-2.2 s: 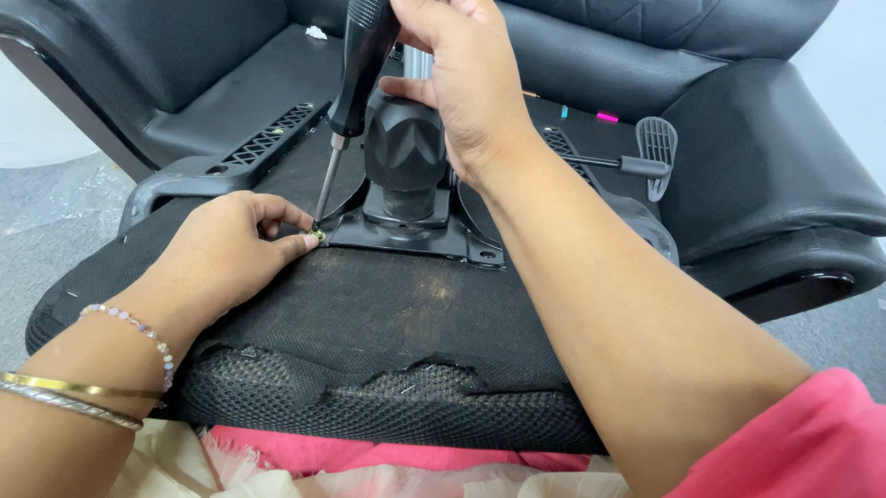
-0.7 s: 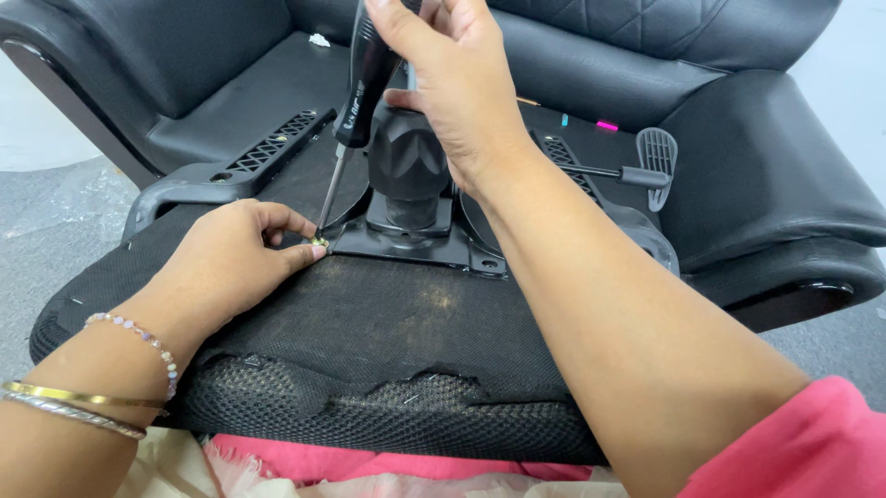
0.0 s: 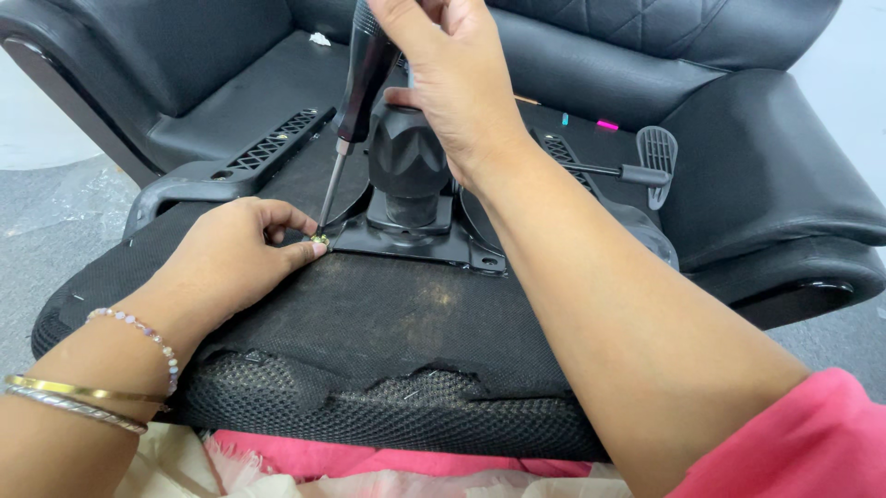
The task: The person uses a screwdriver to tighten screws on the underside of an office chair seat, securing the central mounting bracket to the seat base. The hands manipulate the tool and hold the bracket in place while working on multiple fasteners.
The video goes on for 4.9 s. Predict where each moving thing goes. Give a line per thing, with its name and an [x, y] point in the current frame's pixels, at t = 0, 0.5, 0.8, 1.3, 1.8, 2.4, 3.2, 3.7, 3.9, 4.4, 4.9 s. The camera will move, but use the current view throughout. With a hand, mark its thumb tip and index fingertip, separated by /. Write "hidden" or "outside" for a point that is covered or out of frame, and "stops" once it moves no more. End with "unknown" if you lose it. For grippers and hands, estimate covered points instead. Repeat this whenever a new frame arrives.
black-handled screwdriver: [356, 111] [356, 109] [360, 109] [354, 109] [351, 109] [356, 109] [363, 109] [366, 107] [364, 114] [375, 148] [380, 166]
small brass screw: [320, 241] [320, 239] [319, 238] [320, 238] [320, 240] [320, 240] [320, 239] [319, 237] [320, 239] [318, 253] [319, 267]
left hand: [320, 254]/[308, 238] [318, 256]/[308, 240] [318, 254]/[310, 237] [318, 254]/[310, 234] [318, 254]/[311, 233] [317, 255]/[310, 235] [320, 255]/[310, 239] [320, 255]/[310, 239] [321, 256]/[309, 241] [325, 264]/[308, 251] [327, 277]/[310, 268]
right hand: outside/[379, 5] [368, 16]/[380, 1] outside/[371, 5] [383, 6]/[374, 4] [356, 4]/[379, 20] outside [378, 3]/outside [374, 9]/outside [375, 8]/outside [389, 136]/[425, 42] [407, 153]/[450, 92]

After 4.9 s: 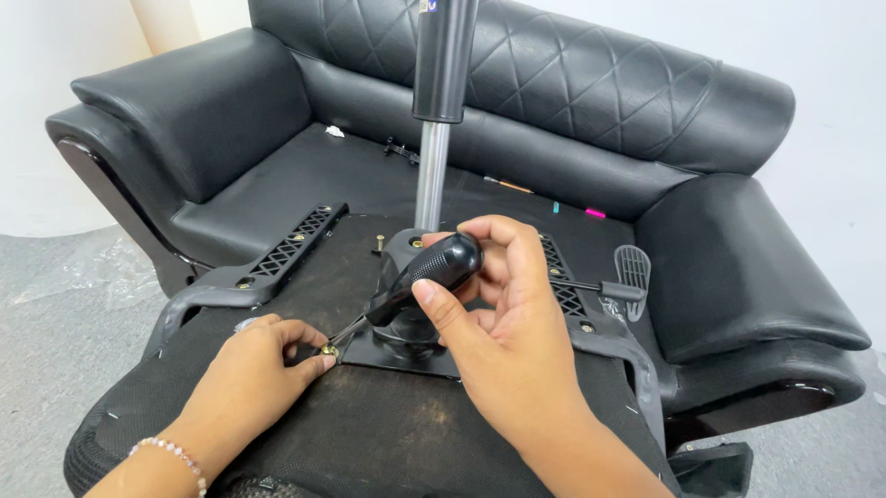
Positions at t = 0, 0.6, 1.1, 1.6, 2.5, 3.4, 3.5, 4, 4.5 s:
black-handled screwdriver: [397, 296] [381, 276] [368, 266] [375, 267] [371, 268] [359, 259] [363, 260] stops
right hand: [422, 288]/[460, 231] [413, 255]/[433, 173] [366, 225]/[382, 161] [379, 217]/[390, 159] [397, 229]/[394, 163] [374, 215]/[380, 140] [369, 217]/[392, 152] [368, 194]/[393, 147] [372, 209]/[392, 155]

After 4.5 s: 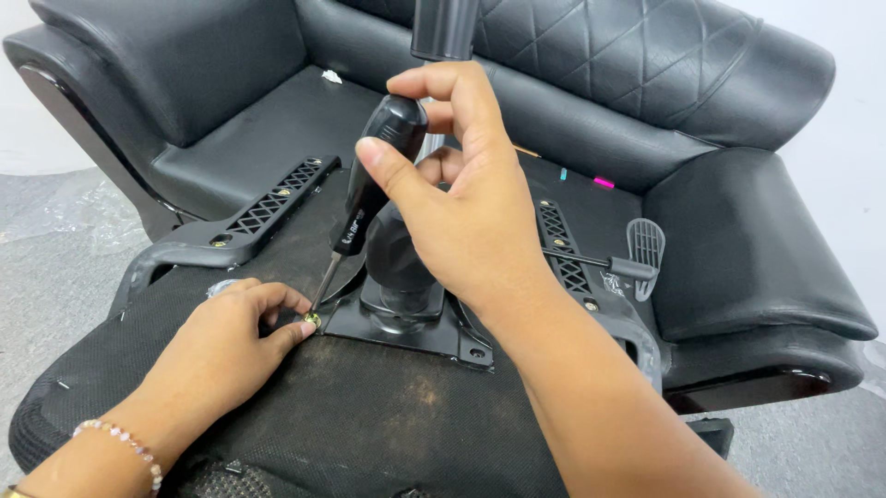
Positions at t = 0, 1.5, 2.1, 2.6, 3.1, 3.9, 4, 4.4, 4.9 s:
right hand: [368, 151]/[393, 87] [402, 161]/[406, 96] [378, 144]/[409, 99] [384, 145]/[402, 88] [399, 149]/[405, 76] [374, 140]/[408, 78] [384, 143]/[408, 101] [378, 139]/[391, 97] [394, 127]/[394, 98]

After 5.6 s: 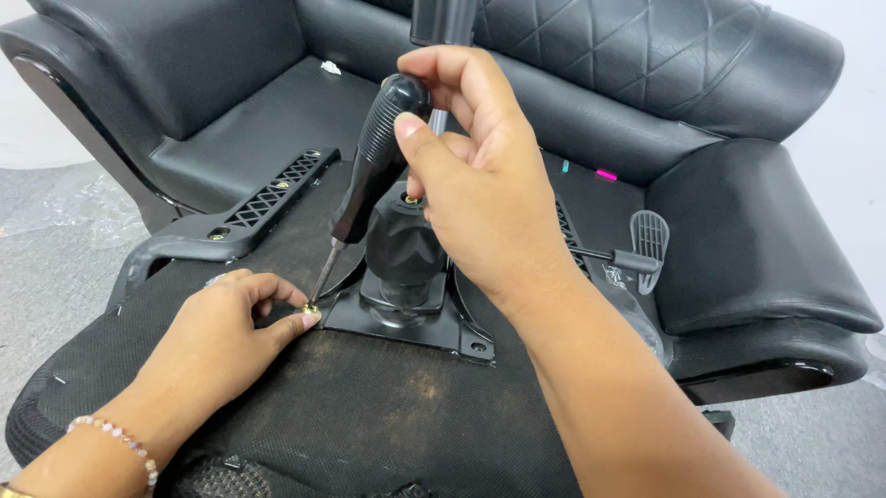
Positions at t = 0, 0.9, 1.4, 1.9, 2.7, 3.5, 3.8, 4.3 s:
left hand: [316, 322]/[294, 312] [315, 328]/[296, 316] [319, 328]/[297, 315] [314, 327]/[297, 313] [314, 318]/[310, 296] [317, 325]/[300, 310] [320, 325]/[313, 306] [319, 329]/[309, 297]
right hand: [399, 127]/[402, 71] [394, 135]/[387, 74] [386, 133]/[383, 72] [392, 135]/[387, 77] [380, 124]/[410, 71] [383, 134]/[390, 70] [395, 135]/[409, 80] [369, 132]/[388, 73]

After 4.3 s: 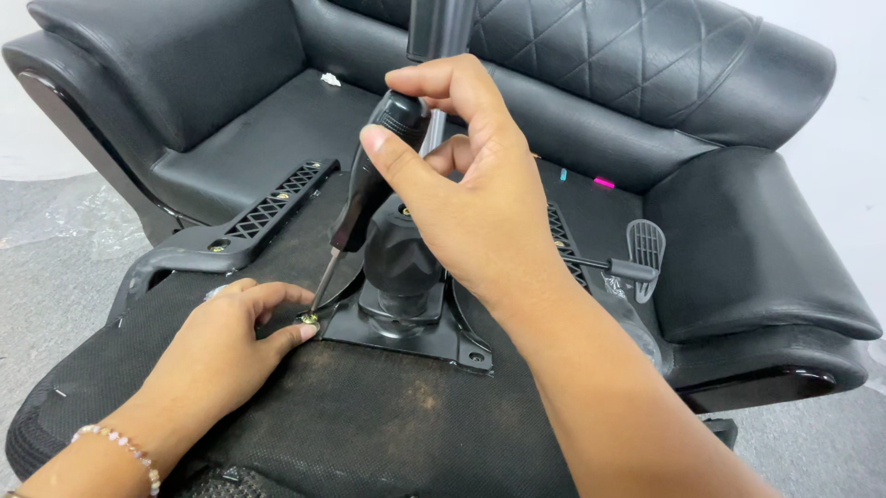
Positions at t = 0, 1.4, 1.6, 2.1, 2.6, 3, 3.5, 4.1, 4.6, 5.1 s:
left hand: [318, 333]/[309, 301] [319, 328]/[296, 312] [316, 330]/[305, 304] [318, 331]/[306, 316] [322, 328]/[312, 301] [321, 329]/[302, 317] [316, 326]/[306, 313] [320, 324]/[316, 295] [317, 325]/[299, 310] [326, 323]/[296, 315]
right hand: [367, 138]/[385, 80] [391, 140]/[391, 82] [365, 134]/[394, 79] [390, 125]/[420, 92] [392, 139]/[408, 98] [416, 146]/[416, 96] [416, 133]/[408, 89] [402, 145]/[416, 89] [412, 151]/[409, 88] [364, 147]/[397, 88]

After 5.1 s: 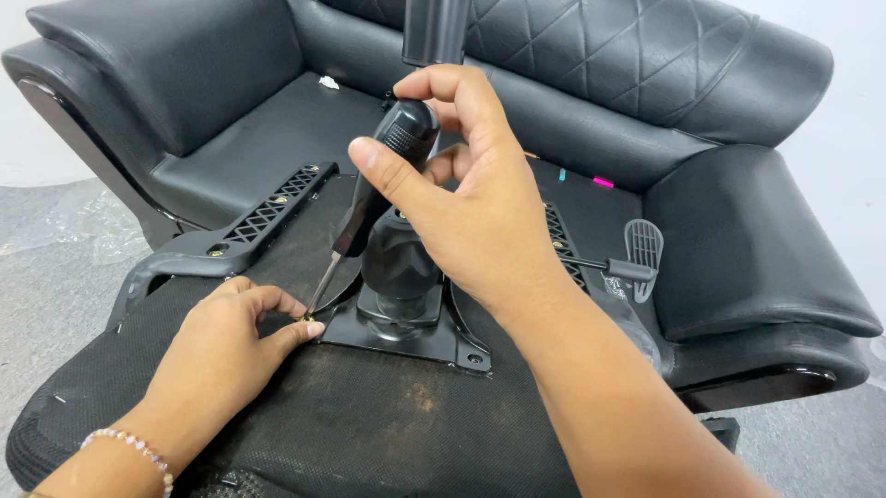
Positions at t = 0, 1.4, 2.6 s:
black-handled screwdriver: [360, 221] [354, 222] [383, 223]
left hand: [324, 329]/[295, 321] [327, 334]/[294, 311] [321, 325]/[312, 308]
right hand: [362, 154]/[394, 95] [370, 163]/[386, 84] [418, 171]/[437, 104]

